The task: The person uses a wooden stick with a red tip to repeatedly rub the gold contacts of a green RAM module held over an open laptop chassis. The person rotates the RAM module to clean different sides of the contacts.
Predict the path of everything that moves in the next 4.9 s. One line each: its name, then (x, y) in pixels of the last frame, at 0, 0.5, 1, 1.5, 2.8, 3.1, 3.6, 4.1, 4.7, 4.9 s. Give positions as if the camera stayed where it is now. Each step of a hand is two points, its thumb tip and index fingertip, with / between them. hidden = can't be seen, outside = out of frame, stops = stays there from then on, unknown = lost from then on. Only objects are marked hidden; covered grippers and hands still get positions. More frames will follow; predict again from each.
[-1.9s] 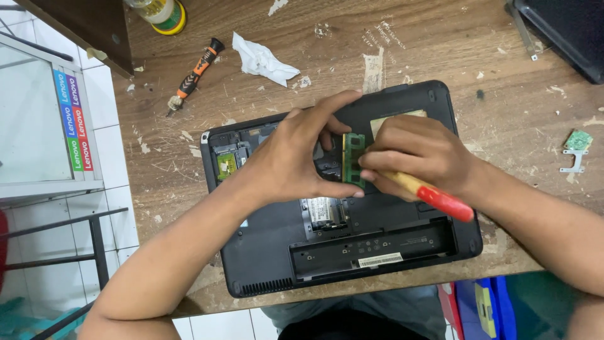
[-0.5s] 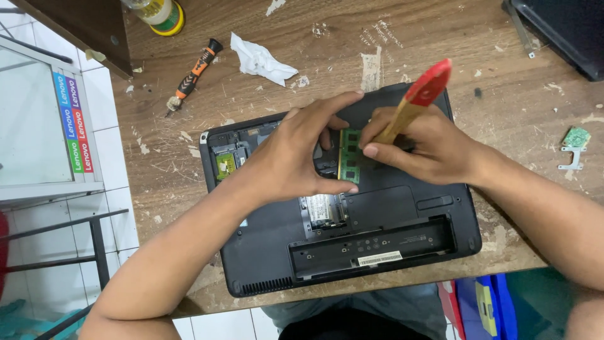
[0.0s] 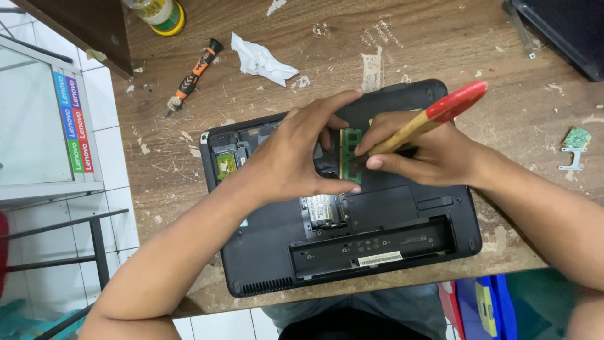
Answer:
wooden brush with red-tipped handle: (415, 127) (404, 131) (420, 211) (418, 191) (409, 212) (403, 239) (398, 225) (459, 98) (426, 85) (413, 87)
left hand: (360, 195)/(356, 96) (360, 195)/(358, 96) (357, 194)/(354, 93) (358, 196)/(355, 93) (353, 208)/(356, 100) (353, 208)/(357, 101) (353, 205)/(355, 98) (356, 200)/(356, 97) stops
right hand: (371, 166)/(357, 152) (368, 167)/(362, 162) (363, 194)/(364, 178) (363, 172)/(367, 160) (355, 203)/(360, 189) (355, 213)/(363, 199) (361, 199)/(369, 189) (397, 119)/(395, 117) (378, 115)/(373, 108) (374, 118)/(381, 126)

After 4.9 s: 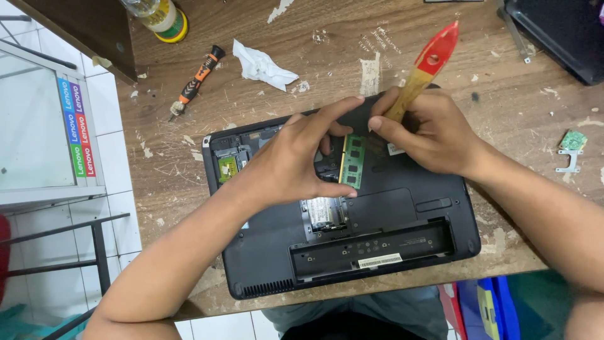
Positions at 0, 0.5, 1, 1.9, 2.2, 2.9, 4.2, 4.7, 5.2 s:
wooden brush with red-tipped handle: (410, 93) (415, 92) (427, 86) (437, 99) (428, 113) (425, 148) (425, 123) (427, 146) (422, 134)
right hand: (372, 122)/(379, 130) (371, 123)/(366, 120) (378, 110)/(379, 109) (378, 123)/(378, 110) (372, 139)/(370, 123) (375, 184)/(374, 174) (367, 149)/(367, 140) (372, 173)/(374, 168) (368, 165)/(366, 157)

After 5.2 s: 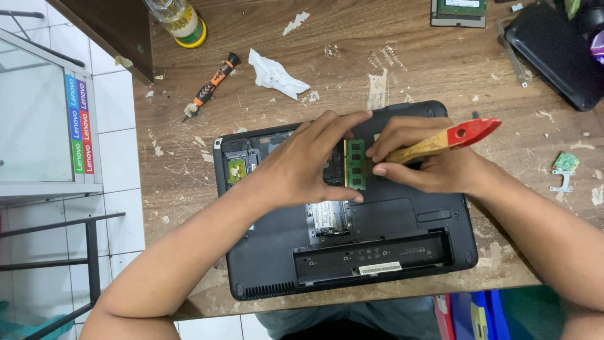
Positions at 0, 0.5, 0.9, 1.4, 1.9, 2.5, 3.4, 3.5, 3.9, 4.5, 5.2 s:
wooden brush with red-tipped handle: (428, 146) (430, 135) (428, 131) (432, 146) (434, 165) (430, 134) (433, 145) (432, 154) (432, 170) (431, 145) (431, 140)
left hand: (360, 204)/(367, 116) (362, 202)/(365, 116) (362, 201)/(366, 116) (363, 196)/(366, 113) (361, 199)/(366, 113) (364, 194)/(365, 112) (360, 192)/(360, 107) (359, 194)/(360, 106) (360, 199)/(361, 108) (360, 200)/(361, 109) (360, 205)/(363, 109)
right hand: (375, 173)/(373, 165) (373, 154)/(373, 139) (375, 143)/(375, 128) (373, 161)/(373, 148) (377, 187)/(378, 176) (374, 143)/(378, 129) (375, 162)/(376, 149) (375, 174)/(378, 162) (378, 197)/(382, 182) (376, 153)/(383, 143) (377, 149)/(382, 143)

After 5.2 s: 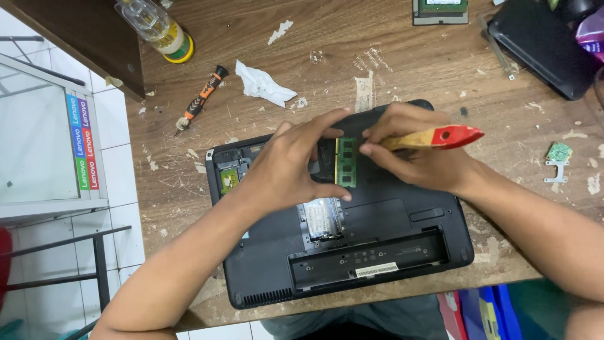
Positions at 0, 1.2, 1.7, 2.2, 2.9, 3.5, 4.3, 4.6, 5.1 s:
green RAM module: (346, 162) (335, 146) (338, 150) (340, 144) (360, 165) (355, 170) (349, 163) (343, 165) (344, 166)
wooden brush with red-tipped handle: (415, 141) (413, 153) (416, 154) (428, 133) (429, 130) (422, 144) (422, 129) (435, 106) (405, 125)
left hand: (351, 208)/(345, 114) (357, 184)/(330, 114) (355, 190)/(343, 116) (350, 176)/(339, 116) (354, 204)/(355, 155) (351, 203)/(359, 142) (350, 199)/(347, 137) (349, 203)/(338, 139) (348, 203)/(338, 141)
right hand: (363, 152)/(367, 146) (363, 174)/(354, 168) (361, 174)/(354, 170) (367, 148)/(364, 152) (370, 134)/(369, 143) (364, 146)/(358, 146) (371, 134)/(379, 95) (378, 131)/(391, 102) (366, 144)/(369, 133)

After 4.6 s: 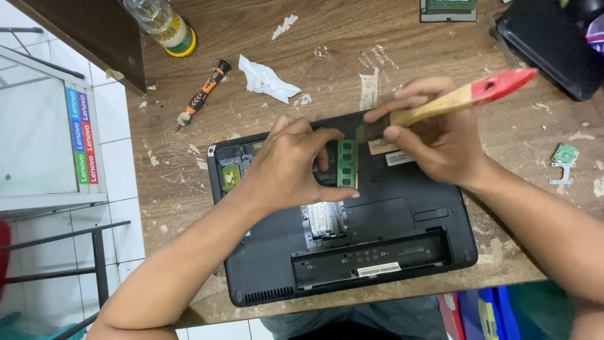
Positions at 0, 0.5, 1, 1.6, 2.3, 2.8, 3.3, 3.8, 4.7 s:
wooden brush with red-tipped handle: (444, 105) (412, 124) (411, 138) (416, 149) (421, 141) (412, 129) (420, 146) (410, 143) (418, 142)
right hand: (384, 130)/(398, 101) (371, 142)/(374, 131) (369, 160)/(369, 145) (368, 165)/(372, 152) (372, 152)/(370, 141) (370, 145)/(371, 141) (371, 158)/(370, 146) (369, 162)/(368, 157) (374, 168)/(374, 162)

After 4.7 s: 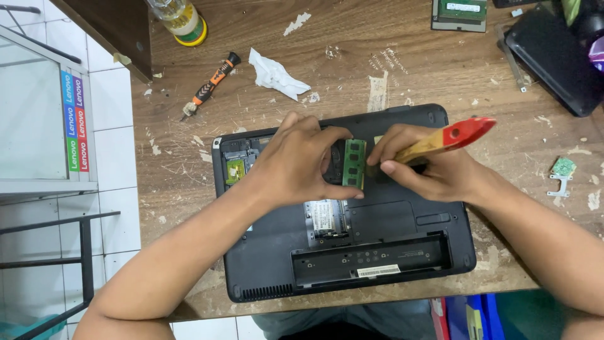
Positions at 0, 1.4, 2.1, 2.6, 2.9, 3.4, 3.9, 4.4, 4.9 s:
wooden brush with red-tipped handle: (428, 144) (425, 154) (426, 151) (425, 154) (441, 161) (393, 171) (412, 162) (411, 150) (423, 111)
right hand: (383, 168)/(383, 162) (377, 159)/(379, 150) (377, 151)/(379, 141) (376, 155)/(380, 145) (381, 171)/(389, 147) (367, 164)/(371, 155) (373, 161)/(375, 149) (371, 161)/(368, 145) (376, 136)/(376, 127)

